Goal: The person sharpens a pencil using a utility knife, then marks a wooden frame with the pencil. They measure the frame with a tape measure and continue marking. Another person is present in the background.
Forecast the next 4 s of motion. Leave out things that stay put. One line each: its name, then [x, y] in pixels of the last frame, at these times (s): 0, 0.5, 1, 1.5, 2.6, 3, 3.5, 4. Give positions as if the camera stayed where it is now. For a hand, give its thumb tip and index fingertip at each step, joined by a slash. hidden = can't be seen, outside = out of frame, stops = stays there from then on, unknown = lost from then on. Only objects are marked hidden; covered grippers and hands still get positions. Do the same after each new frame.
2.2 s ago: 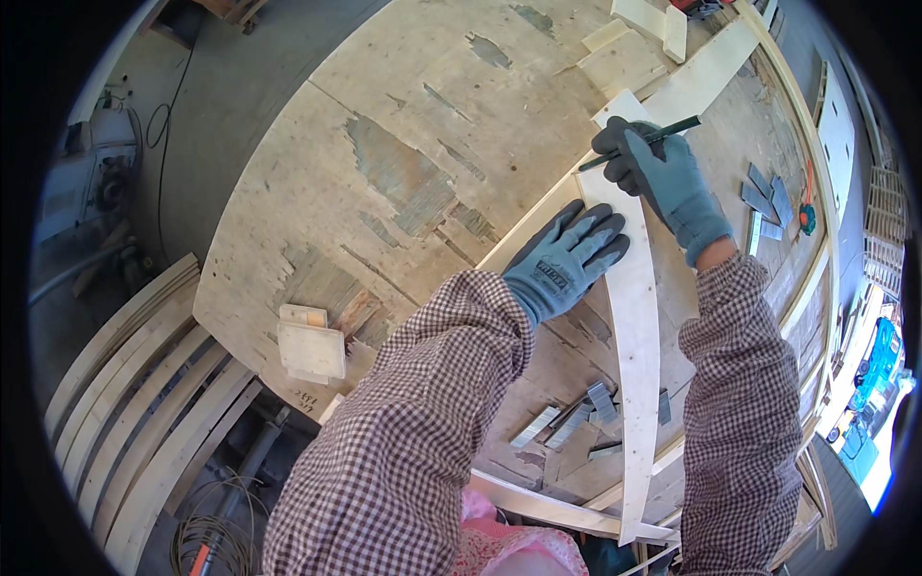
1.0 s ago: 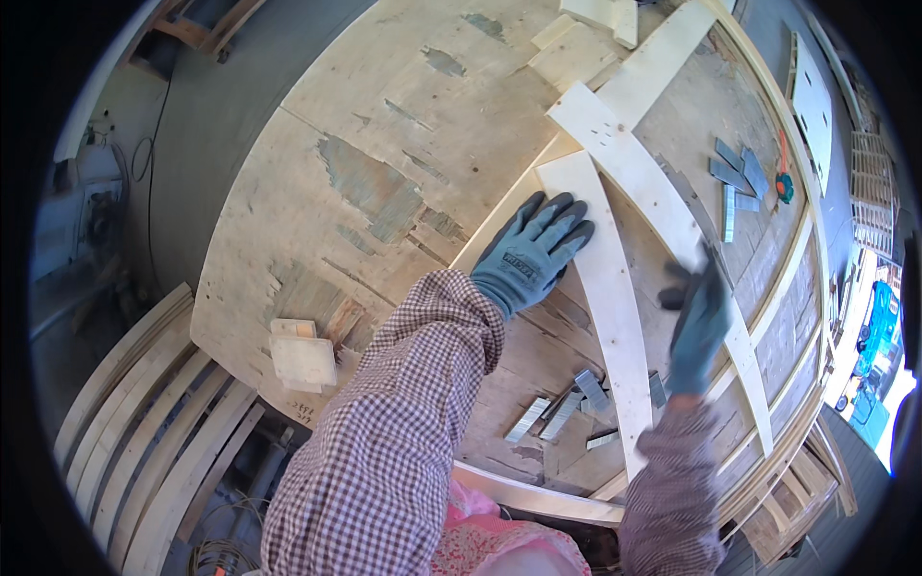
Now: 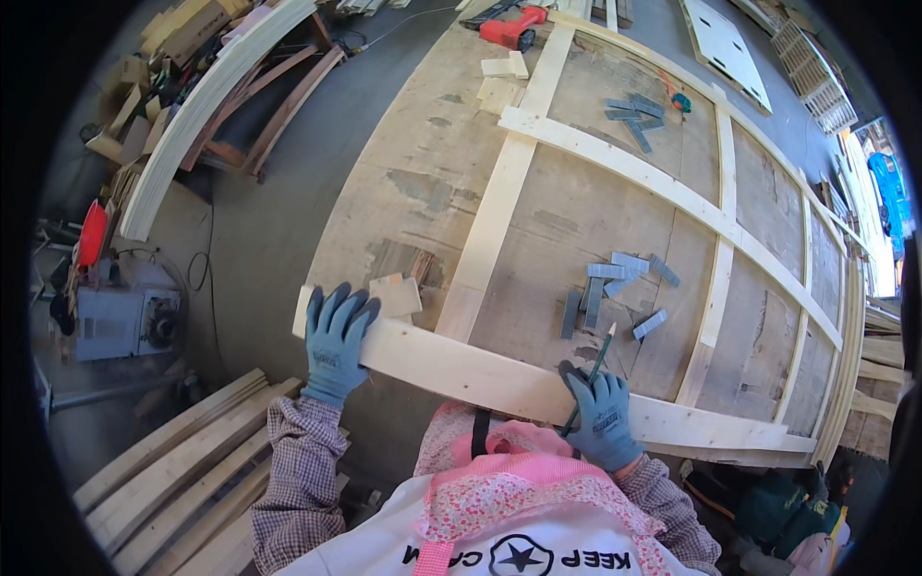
dark green pencil: [592, 374] [507, 407] [267, 351] [177, 228] [169, 116] [253, 95] [351, 72] [431, 24]
long pale wooden plank: [519, 386] [462, 470] [242, 386] [157, 221] [185, 69] [230, 20] outside hidden
left hand: [371, 340]/[374, 301] [369, 484]/[350, 448] [251, 446]/[224, 421] [180, 349]/[157, 335] [141, 218]/[132, 206] [193, 92]/[190, 71] [303, 54]/[324, 47] outside
right hand: [561, 429]/[569, 373] [515, 459]/[485, 421] [286, 384]/[256, 367] [192, 252]/[171, 247] [165, 136]/[162, 123] [231, 114]/[235, 106] [340, 73]/[357, 61] [417, 19]/[438, 16]

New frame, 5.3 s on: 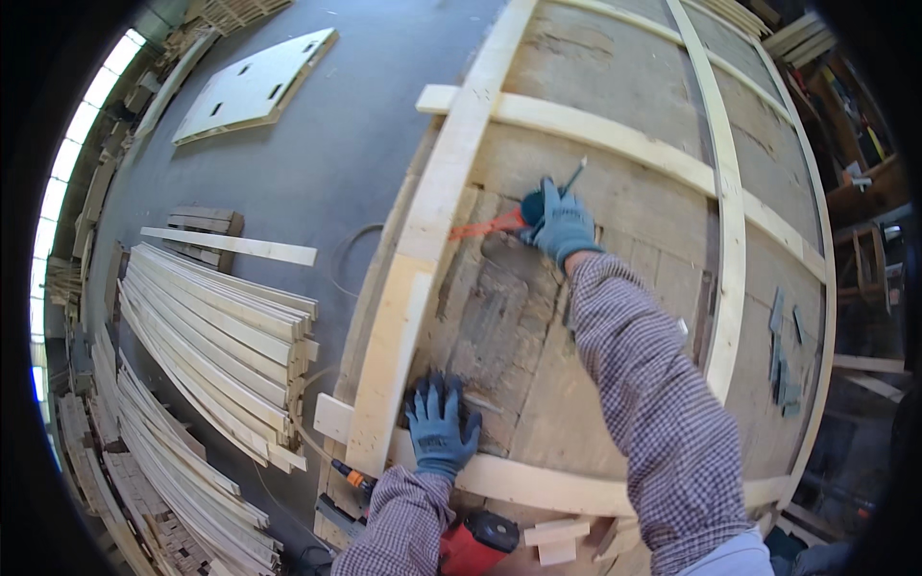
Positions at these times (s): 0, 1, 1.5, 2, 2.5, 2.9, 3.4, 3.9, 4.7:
dark green pencil: [571, 180] outside outside outside outside hidden [802, 517] [747, 475] [785, 421]
green and orange tape measure: [534, 209] outside outside outside outside outside outside outside outside
left hand: [476, 418]/[454, 382] outside outside outside outside outside outside outside [591, 568]/[593, 566]
right hand: [524, 229]/[545, 187] outside outside outside outside unknown

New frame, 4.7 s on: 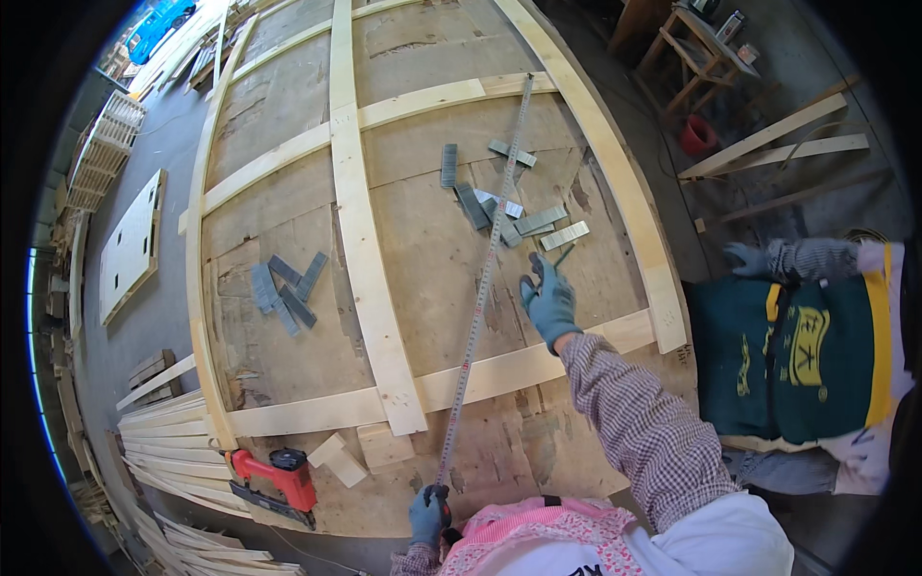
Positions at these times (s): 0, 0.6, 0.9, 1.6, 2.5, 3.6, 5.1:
dark green pencil: [559, 261] [602, 298] [604, 295] [608, 294] [605, 304] [607, 298] [608, 296]
green and orange tape measure: [439, 507] [416, 494] [413, 493] [419, 487] stops
left hand: [434, 493]/[442, 492] [412, 484]/[419, 480] [410, 483]/[417, 480] [416, 475]/[423, 476] [419, 474]/[425, 472] [423, 472]/[424, 471] [420, 478]/[423, 480]
right hand: [524, 280]/[535, 258] [578, 321]/[584, 300] [580, 318]/[586, 296] [585, 312]/[589, 290] [585, 305]/[588, 288] [587, 305]/[590, 288] [585, 317]/[589, 296]

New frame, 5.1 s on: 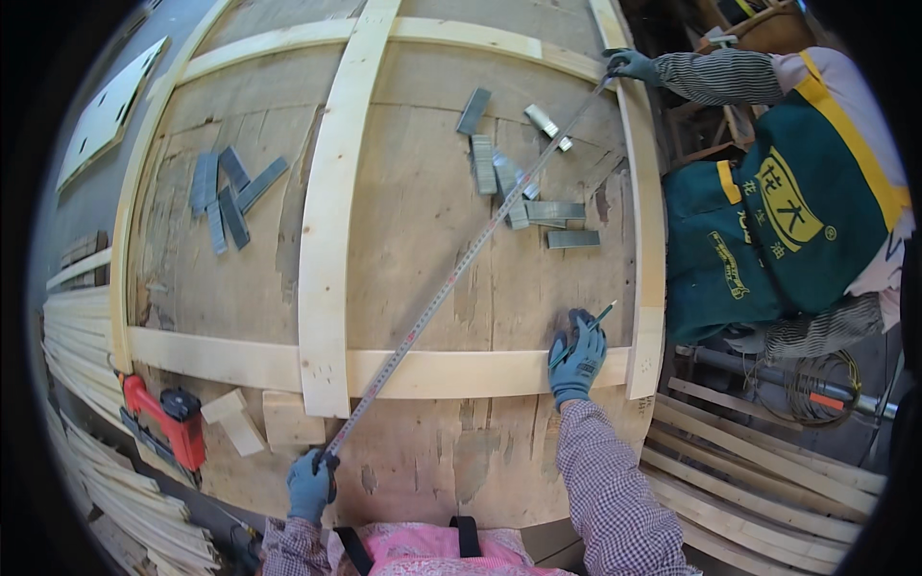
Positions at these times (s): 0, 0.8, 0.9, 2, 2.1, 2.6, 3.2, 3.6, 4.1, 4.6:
dark green pencil: [595, 321] [589, 329] [580, 336] hidden hidden hidden hidden hidden hidden [87, 265]
green and orange tape measure: [326, 471] [339, 463] [340, 466] outside outside outside outside outside [101, 501] [61, 415]
left hand: [325, 461]/[328, 463] [339, 456]/[339, 459] [343, 459]/[343, 462] outside/[395, 574] outside outside outside [172, 572]/[166, 564] [95, 491]/[93, 483] [57, 402]/[58, 396]
right hand: [562, 335]/[575, 314] [553, 343]/[568, 322] [541, 354]/[556, 332] [482, 483]/[464, 454] [447, 486]/[428, 465] outside outside [147, 546]/[143, 541] [96, 445]/[95, 432] [84, 279]/[93, 278]

